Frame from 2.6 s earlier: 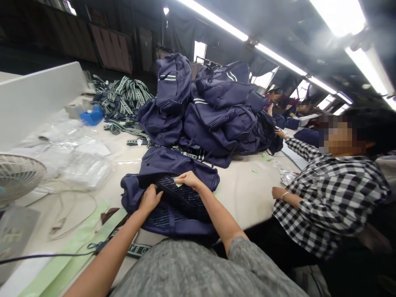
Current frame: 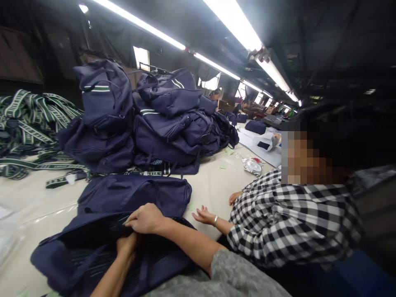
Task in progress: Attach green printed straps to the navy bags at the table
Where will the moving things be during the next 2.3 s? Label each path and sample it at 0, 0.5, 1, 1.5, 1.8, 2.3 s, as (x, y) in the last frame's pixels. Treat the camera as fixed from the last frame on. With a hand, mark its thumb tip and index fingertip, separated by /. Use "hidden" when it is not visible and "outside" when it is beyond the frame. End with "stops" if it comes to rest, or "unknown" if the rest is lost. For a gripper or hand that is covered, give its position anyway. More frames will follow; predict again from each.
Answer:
navy duffel bag with striped lining: (111, 252) (123, 253) (120, 258) (117, 259) (117, 261) (107, 262)
right hand: (127, 224)/(126, 223) (135, 215)/(133, 215) (131, 242)/(132, 244) (139, 243)/(135, 247) (145, 231)/(137, 234) (168, 240)/(166, 243)

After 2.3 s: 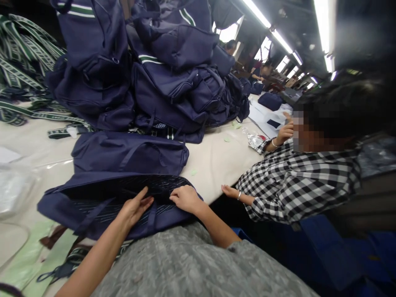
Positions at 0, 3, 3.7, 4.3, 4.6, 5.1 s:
navy duffel bag with striped lining: (118, 206) (125, 199) (111, 211) (111, 211) (111, 211) (126, 206)
bundled green printed strap: hidden (165, 142) (148, 192) (138, 219) (122, 233) (73, 270)
left hand: (150, 191)/(149, 193) (119, 200)/(112, 196) (135, 201)/(136, 189) (116, 203)/(118, 193) (91, 221)/(97, 204) (15, 254)/(54, 243)
right hand: (171, 197)/(169, 199) (180, 128)/(179, 123) (152, 155)/(150, 158) (129, 178)/(111, 192) (93, 230)/(83, 216) (126, 209)/(110, 206)

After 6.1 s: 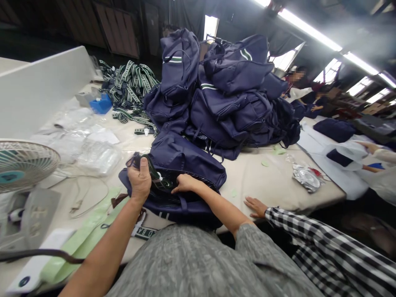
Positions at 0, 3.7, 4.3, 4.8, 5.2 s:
navy duffel bag with striped lining: (174, 194) hidden (171, 202) (170, 200) (173, 199)
bundled green printed strap: hidden hidden (160, 196) (164, 193) (169, 192)
right hand: (173, 194)/(178, 188) (221, 169)/(217, 166) (161, 183)/(165, 187) (164, 189)/(169, 192) (169, 190)/(172, 195)

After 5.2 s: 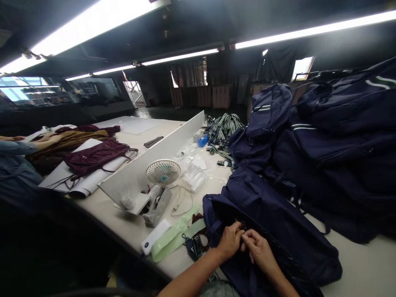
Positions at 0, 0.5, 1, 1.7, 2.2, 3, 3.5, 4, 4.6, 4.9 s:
navy duffel bag with striped lining: (251, 252) (247, 254) (245, 251) (245, 251) (245, 250) (245, 249) (256, 254) (250, 247) (245, 252) (243, 249)
bundled green printed strap: (243, 238) (242, 244) (244, 240) (237, 239) (241, 243) (241, 244) (236, 244) stops
left hand: (244, 232)/(248, 235) (243, 229)/(242, 225) (245, 235)/(244, 231) (233, 221)/(233, 223) (242, 233)/(242, 233) (236, 232)/(234, 232) (234, 229)/(235, 234) (233, 224)/(234, 229) (236, 228)/(235, 230) (236, 228)/(236, 231)
right hand: (244, 236)/(246, 244) (244, 233)/(245, 237) (246, 232)/(248, 237) (243, 243)/(243, 246) (246, 238)/(244, 241) (248, 233)/(244, 230) (237, 222)/(240, 224) unknown

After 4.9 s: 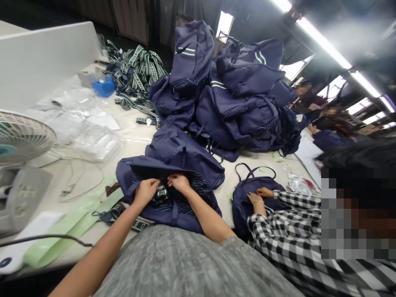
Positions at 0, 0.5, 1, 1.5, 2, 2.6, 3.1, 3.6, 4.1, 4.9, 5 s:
right hand: (168, 179)/(166, 181) (168, 181)/(166, 184) (167, 182)/(164, 184) (168, 180)/(165, 183) (167, 181)/(164, 183) (166, 183)/(163, 186) (164, 183)/(161, 187) (166, 185)/(162, 187) (167, 180)/(163, 184) (168, 180)/(167, 183) (170, 181)/(169, 184)

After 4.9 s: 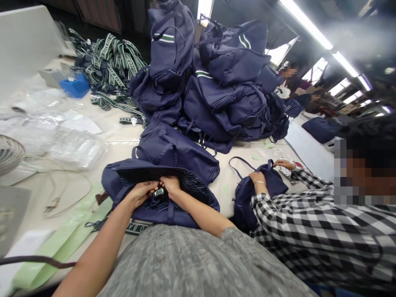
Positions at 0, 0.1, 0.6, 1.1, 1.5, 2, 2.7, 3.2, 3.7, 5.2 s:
left hand: (160, 184)/(159, 184) (160, 187)/(158, 185) (158, 186)/(154, 183) (152, 184)/(150, 185) (152, 183)/(150, 182) (152, 185)/(152, 183) (154, 186)/(153, 184) (154, 186)/(153, 184) (154, 186)/(153, 185) (154, 189)/(153, 187)
right hand: (162, 180)/(161, 183) (164, 181)/(163, 184) (162, 180)/(159, 182) (161, 176)/(159, 178) (156, 184)/(156, 183) (154, 186)/(155, 185) (156, 186)/(156, 186) (156, 186)/(155, 187) stops

